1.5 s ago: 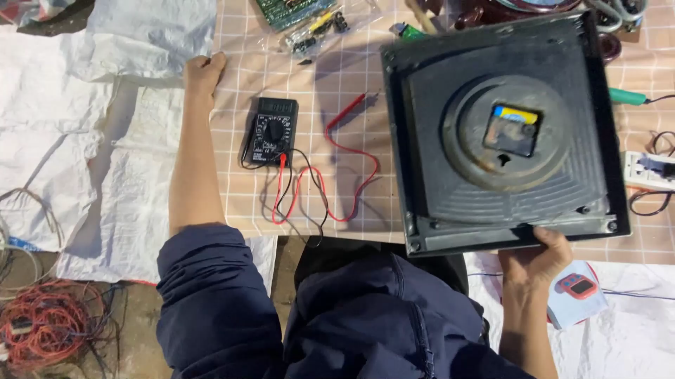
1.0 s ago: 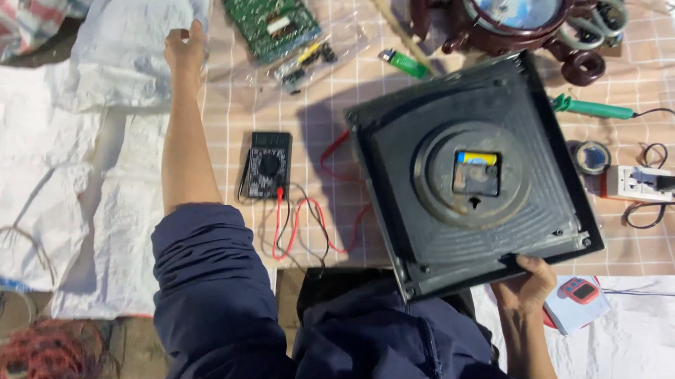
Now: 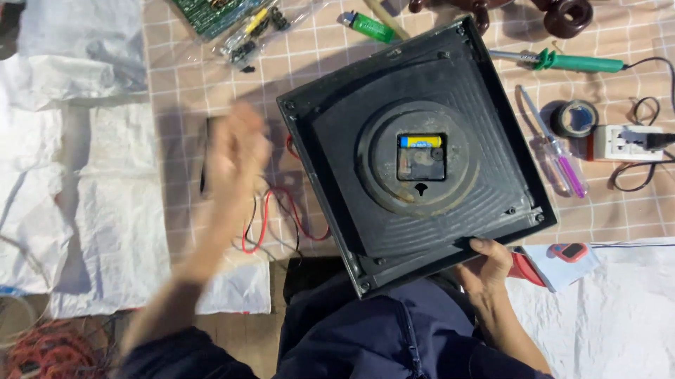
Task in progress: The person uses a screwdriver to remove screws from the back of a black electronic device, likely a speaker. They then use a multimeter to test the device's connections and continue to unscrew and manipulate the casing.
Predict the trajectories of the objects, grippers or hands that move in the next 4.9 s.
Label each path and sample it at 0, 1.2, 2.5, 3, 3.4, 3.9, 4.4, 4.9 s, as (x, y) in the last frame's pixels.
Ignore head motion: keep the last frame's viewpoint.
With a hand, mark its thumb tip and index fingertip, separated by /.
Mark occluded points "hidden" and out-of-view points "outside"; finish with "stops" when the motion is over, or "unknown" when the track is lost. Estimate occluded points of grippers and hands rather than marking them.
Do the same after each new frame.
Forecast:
black square clock casing: (419, 158) (536, 172) (401, 156) (398, 156) (391, 154) (393, 154) (391, 156) (387, 159)
left hand: (263, 139)/(249, 118) (391, 238)/(378, 206) (335, 182)/(328, 156) (323, 199)/(302, 165) (324, 213)/(314, 192) (326, 210)/(323, 195) (324, 210)/(313, 184) (314, 211)/(301, 186)
right hand: (473, 238)/(471, 217) (558, 295)/(564, 267) (437, 232)/(432, 232) (429, 243)/(424, 244) (421, 247)/(420, 247) (474, 250)/(477, 253) (487, 230)/(475, 221) (483, 224)/(492, 189)

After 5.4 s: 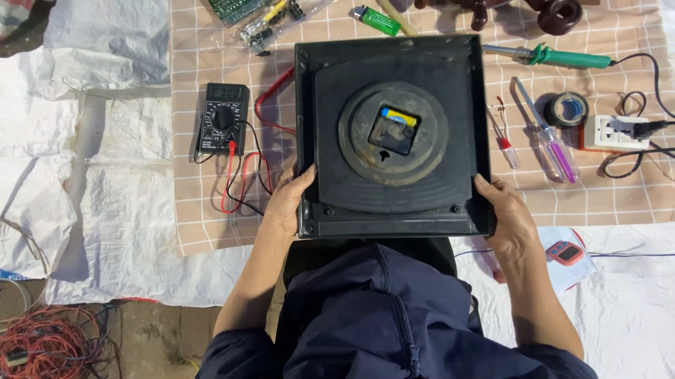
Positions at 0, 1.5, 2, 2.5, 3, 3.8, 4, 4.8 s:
black square clock casing: (392, 135) (416, 110) (416, 113) (416, 97) (393, 161) (402, 122) (398, 120) (398, 118)
left hand: (314, 165)/(310, 154) (314, 143)/(318, 112) (303, 131)/(317, 118) (305, 120)/(319, 133) (307, 164)/(297, 168) (333, 113)/(335, 123) (324, 117)/(322, 118) (320, 118)/(306, 91)
right hand: (474, 174)/(468, 177) (492, 144)/(506, 113) (500, 134)/(495, 128) (502, 119)/(493, 113) (466, 163)/(464, 158) (461, 124)/(465, 120) (458, 124)/(460, 118) (480, 123)/(480, 120)

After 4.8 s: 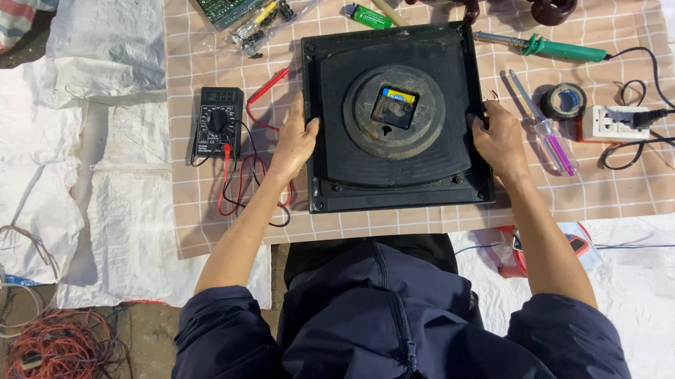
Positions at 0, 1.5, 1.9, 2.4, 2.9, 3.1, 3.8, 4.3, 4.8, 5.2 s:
large screwdriver with clear purple handle: (542, 125) (542, 125) (542, 125) (542, 125) (542, 125) (542, 125) (542, 125) (542, 125) (591, 140) (592, 155)
left hand: (314, 118)/(300, 91) (316, 118)/(299, 92) (314, 117)/(297, 92) (312, 117)/(296, 92) (312, 120)/(296, 97) (332, 128)/(328, 106) (326, 170)/(325, 157) (323, 166)/(323, 153) stops
right hand: (478, 118)/(477, 114) (474, 113)/(479, 108) (489, 110)/(485, 127) (502, 110)/(490, 114) (501, 108)/(488, 113) (512, 104)/(496, 111) (544, 151)/(533, 142) (554, 161)/(571, 138) (651, 157)/(652, 156) (646, 176)/(625, 161)

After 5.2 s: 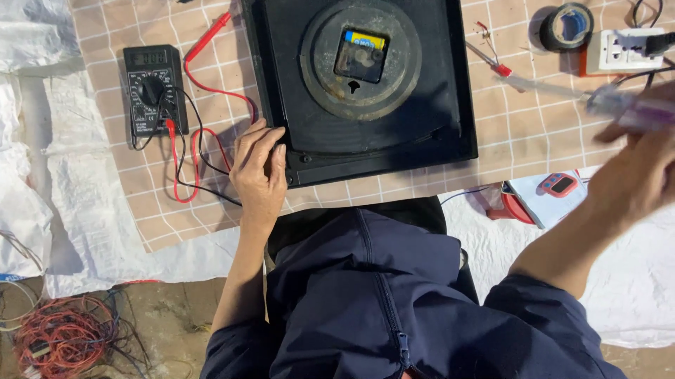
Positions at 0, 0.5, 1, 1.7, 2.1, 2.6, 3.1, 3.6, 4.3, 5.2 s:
black square clock casing: (359, 63) (359, 63) (359, 63) (359, 63) (359, 63) (359, 63) (359, 63) (360, 57) (364, 14) outside
large screwdriver with clear purple handle: (599, 100) (508, 147) (496, 140) (485, 126) (483, 130) (474, 139) (492, 141) (517, 122) (547, 121) (536, 101)
left hand: (278, 142)/(281, 130) (279, 142)/(284, 130) (278, 141)/(282, 130) (481, 147)/(507, 108) (495, 141)/(488, 116) (516, 160)/(497, 129) (446, 141)/(442, 85) (272, 112)/(256, 100) (285, 48)/(269, 20) outside
right hand: (663, 123)/(640, 106) (534, 168)/(575, 132) (512, 161)/(544, 111) (498, 140)/(507, 82) (498, 123)/(540, 105) (477, 181)/(500, 111) (559, 146)/(568, 126) (575, 149)/(583, 117) (568, 145)/(591, 113) (581, 127)/(533, 129)

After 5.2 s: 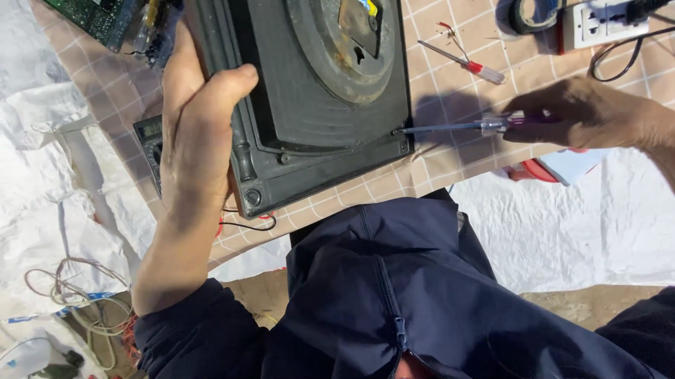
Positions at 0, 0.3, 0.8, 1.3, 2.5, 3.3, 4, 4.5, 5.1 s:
black square clock casing: (316, 58) (319, 55) (317, 57) (316, 60) (317, 67) (317, 66) (316, 69) (320, 66) (317, 36)
large screwdriver with clear purple handle: (491, 125) (483, 134) (486, 123) (484, 126) (480, 126) (495, 119) stops
left hand: (244, 71)/outside (254, 64)/outside (247, 68)/(242, 29) (242, 71)/(240, 17) (243, 81)/(235, 17) (243, 76)/(236, 11) (245, 72)/(232, 3) (246, 74)/(237, 6) (248, 72)/outside
right hand: (540, 144)/(506, 135) (498, 153)/(503, 110) (503, 132)/(502, 104) (489, 137)/(510, 93) (515, 110)/(503, 107) (542, 89)/(562, 89) (568, 102)/(597, 81) (567, 101)/(586, 78) (579, 103)/(591, 78)

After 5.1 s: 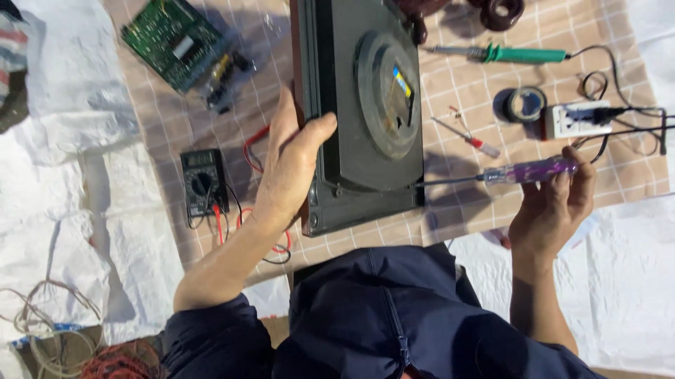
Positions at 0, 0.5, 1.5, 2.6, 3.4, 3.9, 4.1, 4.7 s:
black square clock casing: (367, 103) (370, 103) (370, 100) (371, 98) (370, 106) (352, 124) stops
large screwdriver with clear purple handle: (496, 176) (498, 179) (495, 182) (496, 173) (497, 180) (483, 180) stops
left hand: (327, 120)/(319, 73) (327, 116)/(295, 77) (327, 116)/(303, 78) (328, 117)/(320, 77) (332, 134)/(327, 100) (308, 157)/(295, 105) (310, 152)/(289, 101) (309, 149)/(287, 105)
right hand: (561, 173)/(568, 156) (562, 172)/(586, 162) (579, 171)/(576, 151) (573, 169)/(577, 156) (567, 180)/(584, 168) (550, 168)/(564, 157) (555, 181)/(563, 158) (538, 178)/(561, 169)

